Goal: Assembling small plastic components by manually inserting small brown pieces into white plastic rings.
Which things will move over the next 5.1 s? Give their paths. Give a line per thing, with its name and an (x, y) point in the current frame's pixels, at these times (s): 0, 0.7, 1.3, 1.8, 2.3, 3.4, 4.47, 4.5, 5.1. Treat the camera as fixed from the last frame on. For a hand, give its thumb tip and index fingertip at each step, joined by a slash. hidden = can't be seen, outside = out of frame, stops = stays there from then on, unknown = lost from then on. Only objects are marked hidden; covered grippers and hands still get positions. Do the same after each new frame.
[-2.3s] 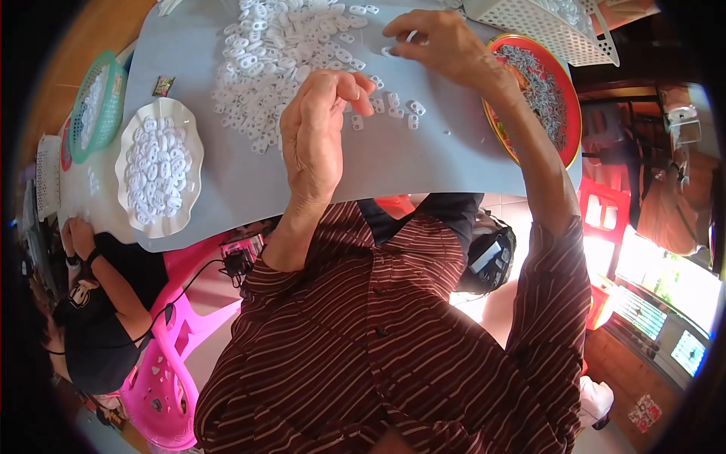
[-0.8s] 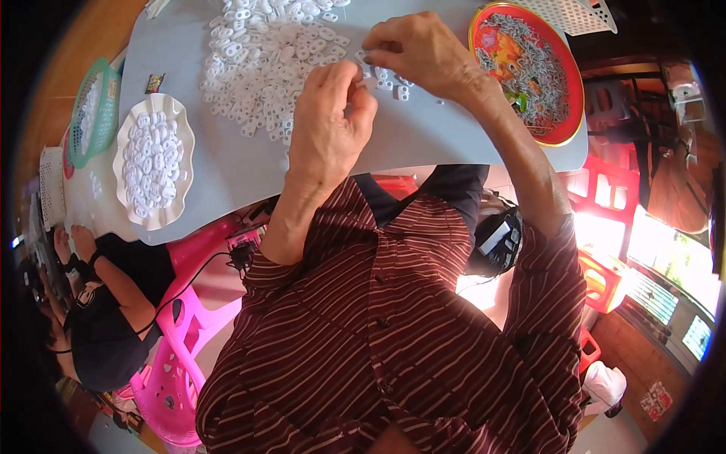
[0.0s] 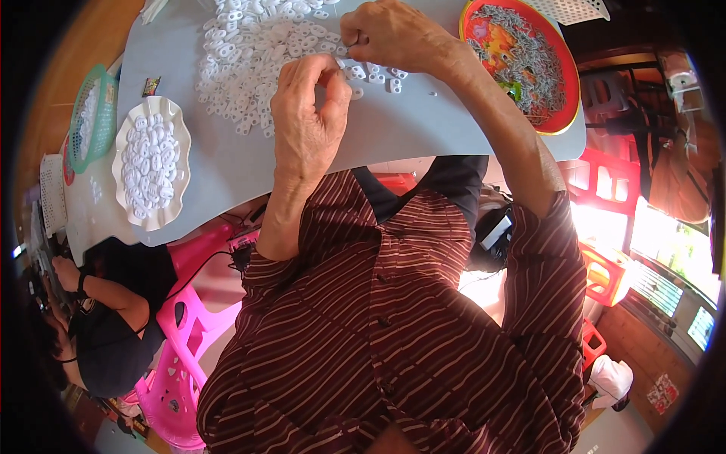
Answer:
left hand: (338, 75)/(334, 64) (323, 68)/(321, 60) (322, 67)/(326, 63) (319, 68)/(324, 70) (318, 66)/(325, 70) (362, 67)/(372, 77) (363, 62)/(376, 66) (364, 63)/(377, 67) (371, 70)/(378, 64)
right hand: (356, 42)/(357, 36) (343, 47)/(345, 40) (338, 48)/(334, 40) (345, 49)/(340, 40) (344, 58)/(344, 51) (379, 63)/(363, 57) (400, 63)/(387, 51) (398, 66)/(384, 53) (390, 73)/(383, 63)

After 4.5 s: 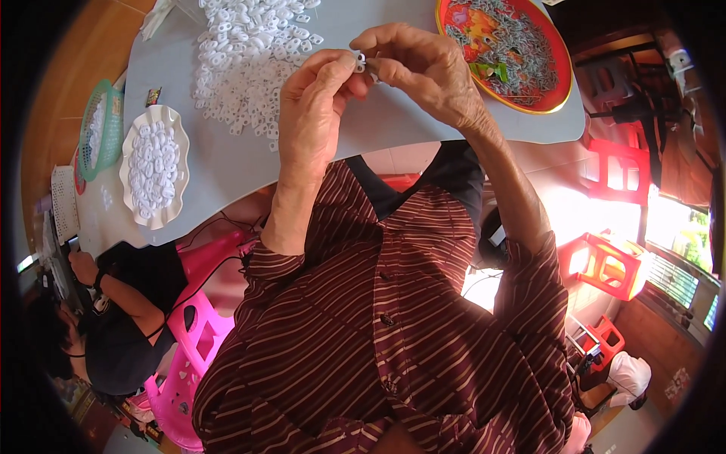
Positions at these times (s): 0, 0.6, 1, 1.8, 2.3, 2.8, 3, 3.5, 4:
white two-hole plastic plate: (360, 61) (354, 58) (353, 61) (385, 82) (387, 85) stops
left hand: (344, 58)/(358, 60) (351, 63)/(360, 59) (353, 67)/(360, 63) (380, 83)/(383, 80) (383, 88)/(385, 81) (385, 90)/(386, 86) stops
right hand: (379, 58)/(365, 47) (371, 64)/(364, 56) (368, 60)/(365, 59) (467, 16)/(470, 19) (467, 17)/(472, 19) (475, 9)/(472, 8) (478, 23)/(484, 25) (478, 30)/(488, 30) (489, 17)/(484, 14)

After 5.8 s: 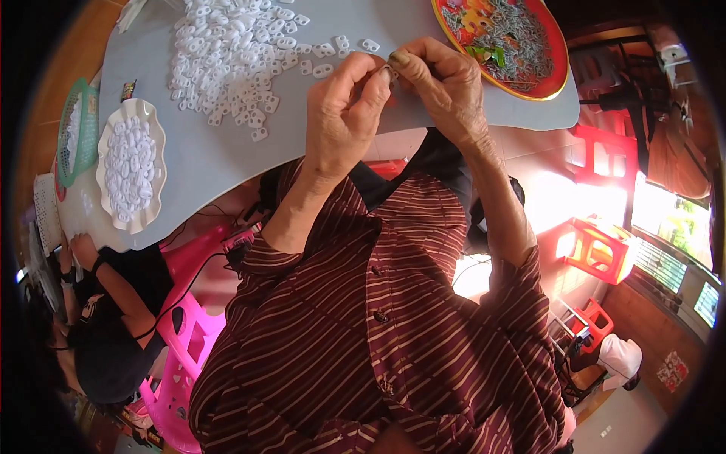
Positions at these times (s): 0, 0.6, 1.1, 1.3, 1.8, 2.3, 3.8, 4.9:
left hand: (389, 74)/(386, 76) (384, 75)/(384, 75) (368, 69)/(369, 66) (387, 76)/(384, 80) (383, 78)/(381, 89) (348, 76)/(349, 69) (360, 53)/(364, 41) (373, 47)/(367, 54)
right hand: (395, 58)/(394, 65) (396, 59)/(400, 68) (398, 68)/(395, 65) (399, 64)/(395, 62) (397, 64)/(391, 61) (401, 56)/(393, 57) (391, 68)/(387, 52) (380, 75)/(383, 48)

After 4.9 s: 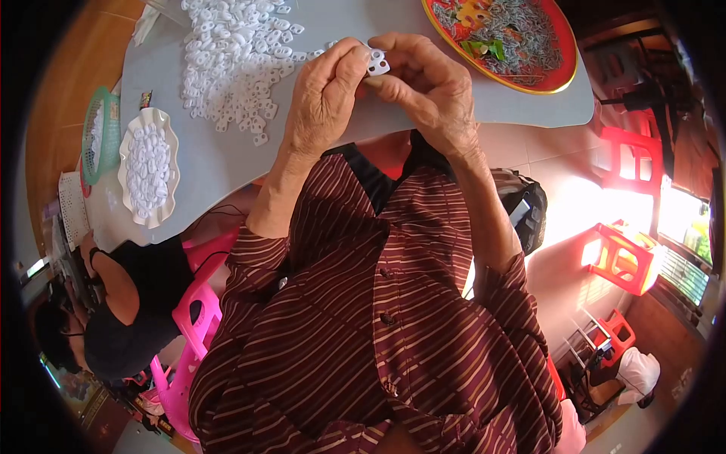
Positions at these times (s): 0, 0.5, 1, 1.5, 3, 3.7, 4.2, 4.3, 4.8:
white oval plastic ring: (375, 56) (377, 58) (377, 66) (379, 76) hidden hidden hidden hidden hidden
white two-hole plastic plate: hidden hidden hidden hidden hidden (367, 39) (352, 50) (340, 47) (378, 76)
left hand: (365, 50)/(364, 57) (367, 50)/(365, 58) (367, 56)/(370, 63) (372, 59)/(371, 77) (345, 86)/(360, 105) (349, 71)/(357, 79) (347, 53)/(349, 52) (342, 55)/(349, 54) (370, 77)/(375, 76)
right hand: (375, 77)/(377, 50) (369, 80)/(375, 54) (369, 83)/(383, 67) (369, 88)/(387, 75) (364, 23)/(362, 22) (371, 43)/(367, 39) (363, 49)/(359, 43) (359, 51)/(357, 47) outside

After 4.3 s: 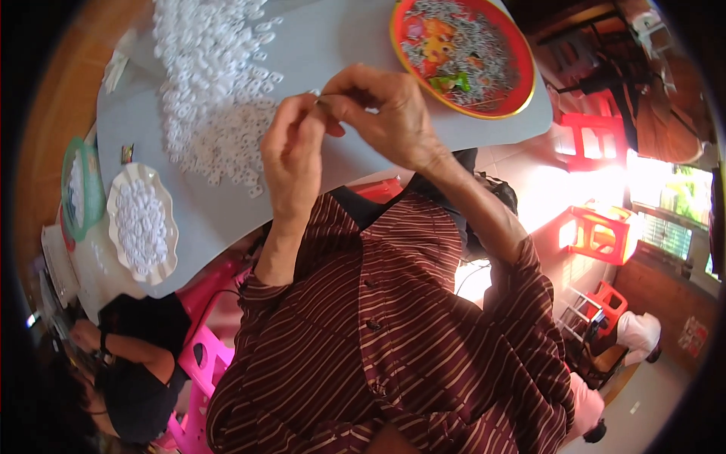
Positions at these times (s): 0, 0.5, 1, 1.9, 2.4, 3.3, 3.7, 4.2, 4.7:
white two-hole plastic plate: (318, 99) (354, 122) (362, 126) (365, 129) (367, 129) (351, 123) (362, 129) stops
small thin metal pin: hidden hidden hidden hidden hidden (383, 69) (366, 110) (365, 120) (362, 120)
left hand: (321, 107)/(325, 104) (347, 124)/(351, 122) (357, 131)/(358, 129) (359, 132)/(361, 130) (362, 132)/(362, 131) (347, 124)/(353, 125) (356, 128)/(356, 130) stops
right hand: (336, 102)/(333, 97) (429, 25)/(426, 21) (442, 12)/(446, 10) (406, 24)/(410, 21) (413, 22)/(409, 22) (394, 69)/(388, 63) (378, 107)/(372, 97) (374, 115)/(371, 95) (370, 119)/(366, 105)

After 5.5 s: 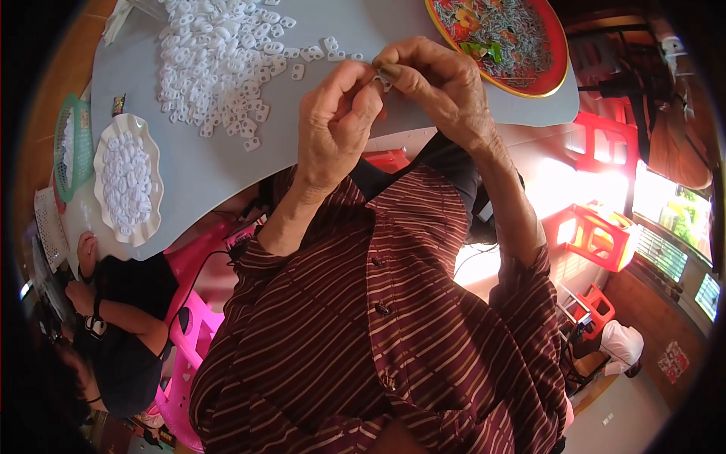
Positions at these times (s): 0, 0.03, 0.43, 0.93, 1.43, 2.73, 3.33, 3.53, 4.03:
white two-hole plastic plate: (383, 82) (384, 82) (385, 78) (385, 76) (395, 68) (384, 72) (385, 64) (379, 64) (383, 68)
white oval plastic ring: hidden hidden hidden hidden hidden hidden (304, 24) (337, 44) (367, 52)
left hand: (379, 85)/(379, 83) (379, 85)/(379, 83) (381, 82)/(380, 81) (380, 79)/(378, 81) (355, 89)/(353, 74) (259, 31)/(261, 23) (291, 20)/(294, 27) (320, 38)/(329, 44) (357, 48)/(356, 44)

